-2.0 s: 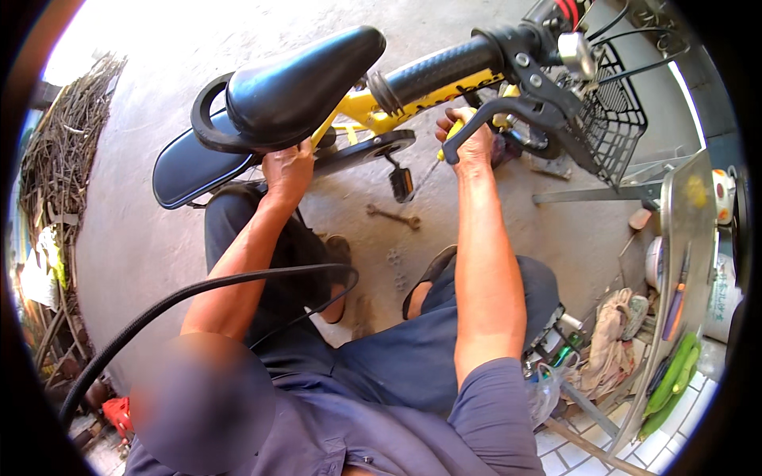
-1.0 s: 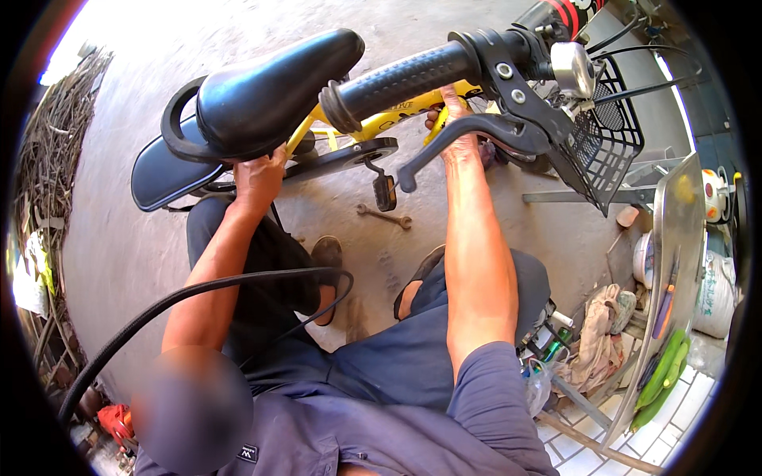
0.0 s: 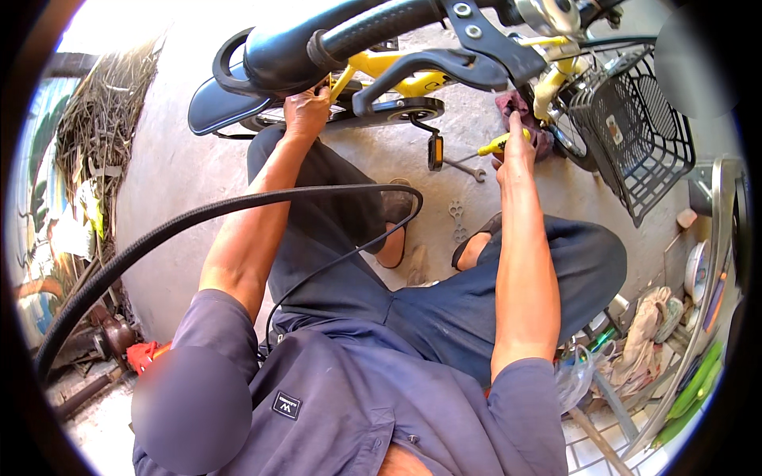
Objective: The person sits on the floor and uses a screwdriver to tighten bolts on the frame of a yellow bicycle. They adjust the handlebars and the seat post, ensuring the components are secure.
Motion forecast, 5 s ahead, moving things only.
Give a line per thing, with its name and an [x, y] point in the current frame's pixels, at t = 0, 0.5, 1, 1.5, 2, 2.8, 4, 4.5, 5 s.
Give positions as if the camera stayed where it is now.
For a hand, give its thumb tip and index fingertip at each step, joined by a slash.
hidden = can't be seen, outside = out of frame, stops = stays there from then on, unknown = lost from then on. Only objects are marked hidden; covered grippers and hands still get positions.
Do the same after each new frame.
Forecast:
yellow children's bicycle: [402, 71] [409, 73] [419, 73] stops
yellow-handled screwdriver: [488, 149] [476, 121] [452, 104] [433, 100] [432, 104] [432, 105] [430, 102] [430, 98] [432, 94]
right hand: [516, 112]/[503, 136] [509, 104]/[502, 115] [471, 100]/[469, 101] [461, 95]/[456, 100] [460, 99]/[451, 104] [458, 105]/[450, 106] [458, 102]/[448, 100] [459, 98]/[450, 101] [460, 89]/[452, 91]

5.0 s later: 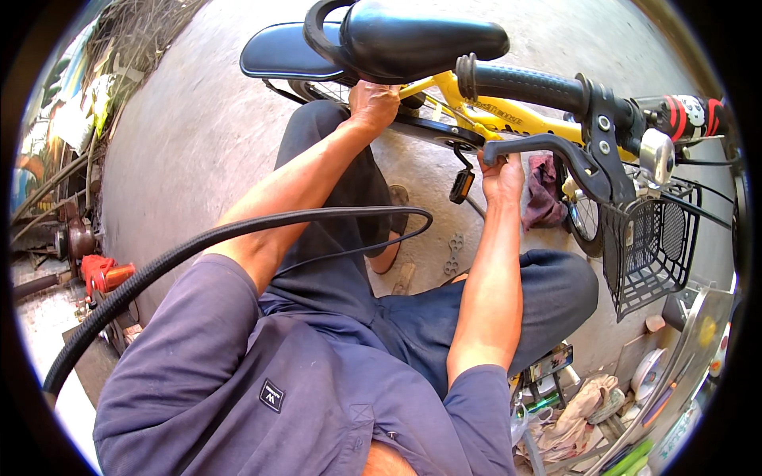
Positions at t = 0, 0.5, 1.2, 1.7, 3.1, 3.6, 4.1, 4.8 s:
yellow children's bicycle: [482, 109] [469, 100] [454, 81] [464, 79] [458, 73] [458, 72] [454, 76] [492, 108]
left hand: [398, 82]/[393, 84] [390, 77]/[382, 80] [366, 60]/[362, 58] [369, 60]/[362, 58] [364, 57]/[359, 59] [365, 57]/[361, 59] [369, 59]/[363, 61] [387, 71]/[381, 66]
right hand: [511, 139]/[502, 137] [511, 136]/[496, 132] [495, 119]/[486, 123] [487, 120]/[486, 126] [486, 116]/[485, 121] [485, 118]/[482, 123] [488, 121]/[483, 124] [501, 134]/[498, 134]

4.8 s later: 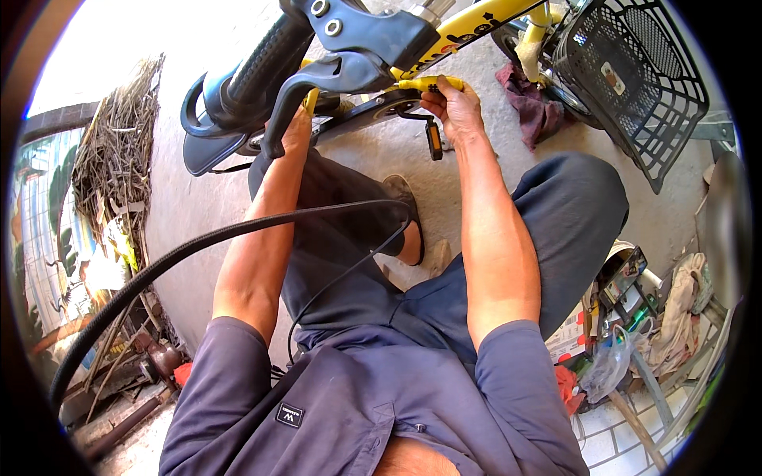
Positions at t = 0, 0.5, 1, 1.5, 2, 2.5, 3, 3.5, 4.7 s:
yellow children's bicycle: [411, 59] [399, 58] [404, 60] [387, 63] [386, 61] [366, 72] [366, 69] [369, 62] [363, 65]
yellow-handled screwdriver: [412, 84] [400, 85] [404, 84] [419, 86] [425, 87] [411, 84] [428, 83] [429, 74] [363, 72]
left hand: [303, 93]/[298, 91] [296, 94]/[292, 94] [297, 93]/[294, 92] [303, 94]/[299, 92] [304, 92]/[300, 91] [303, 96]/[299, 93] [334, 140]/[330, 125] [377, 161]/[376, 161] [384, 122]/[373, 104]
right hand: [438, 76]/[438, 77] [426, 78]/[424, 80] [429, 77]/[426, 79] [430, 79]/[427, 82] [428, 77]/[425, 86] [443, 68]/[441, 78] [451, 63]/[454, 71] [425, 57]/[439, 48] [361, 48]/[389, 37]

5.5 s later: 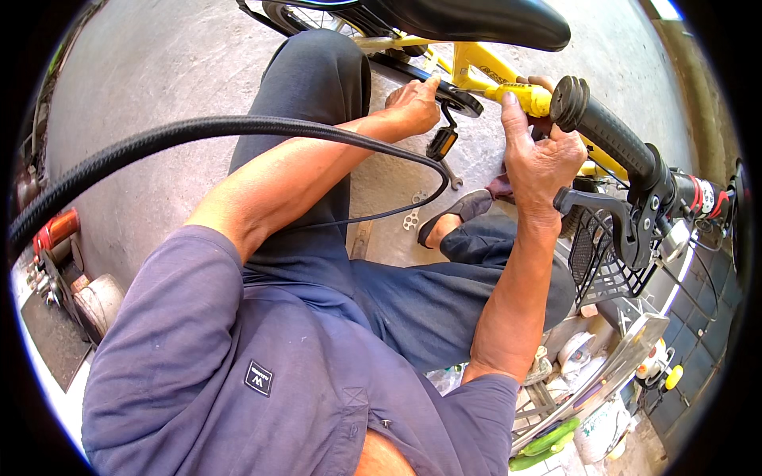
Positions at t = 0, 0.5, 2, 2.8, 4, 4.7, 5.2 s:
right hand: [508, 103]/[527, 84] [518, 104]/[536, 92] [515, 101]/[535, 83] [513, 88]/[536, 66] [525, 82]/[545, 85] [522, 82]/[535, 80] [534, 84]/[545, 87]

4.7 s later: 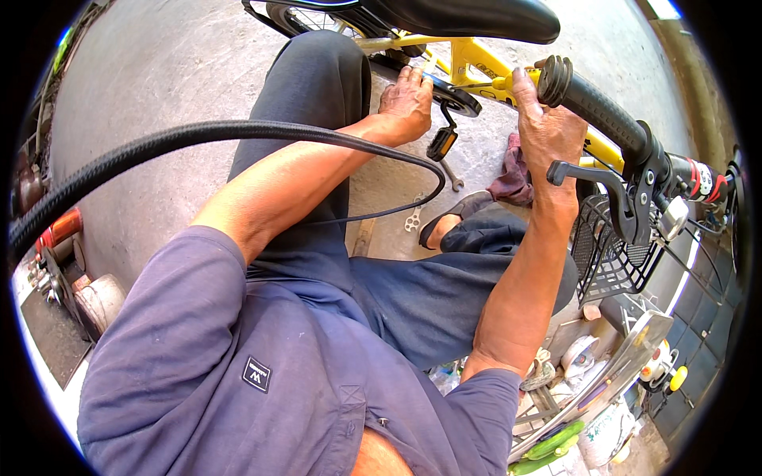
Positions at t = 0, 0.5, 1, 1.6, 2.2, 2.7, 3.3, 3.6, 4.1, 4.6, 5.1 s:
yellow-handled screwdriver: [500, 83] [507, 88] [510, 88] [505, 81] [506, 86] [506, 82] [516, 86] [512, 86] [502, 84] stops
right hand: [516, 76]/[529, 74] [527, 78]/[539, 81] [526, 78]/[546, 90] [520, 72]/[539, 71] [524, 82]/[540, 76] [517, 73]/[543, 67] [538, 86]/[559, 83] [525, 80]/[541, 81] [513, 81]/[530, 81] [517, 80]/[532, 70] [498, 72]/[530, 78]

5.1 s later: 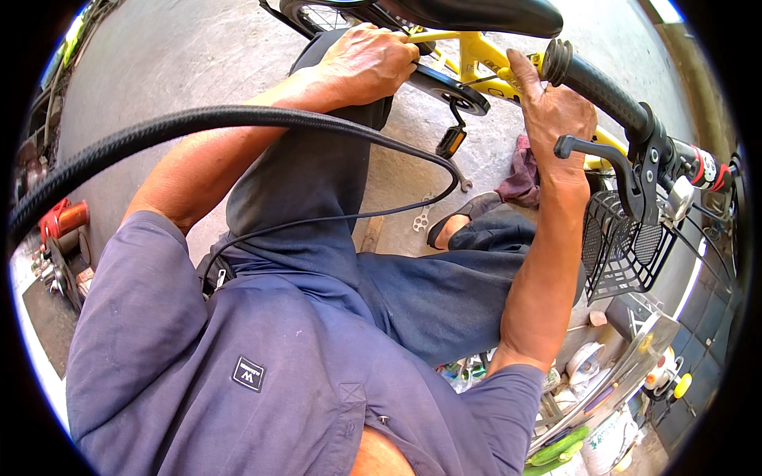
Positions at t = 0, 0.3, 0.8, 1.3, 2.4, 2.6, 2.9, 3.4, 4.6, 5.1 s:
right hand: [504, 66]/[536, 74] [513, 75]/[531, 58] [512, 68]/[528, 56] [515, 59]/[539, 54] [528, 81]/[536, 66] [521, 73]/[531, 63] [519, 79]/[527, 63] [505, 77]/[513, 53] [517, 82]/[532, 73] [519, 78]/[538, 70]

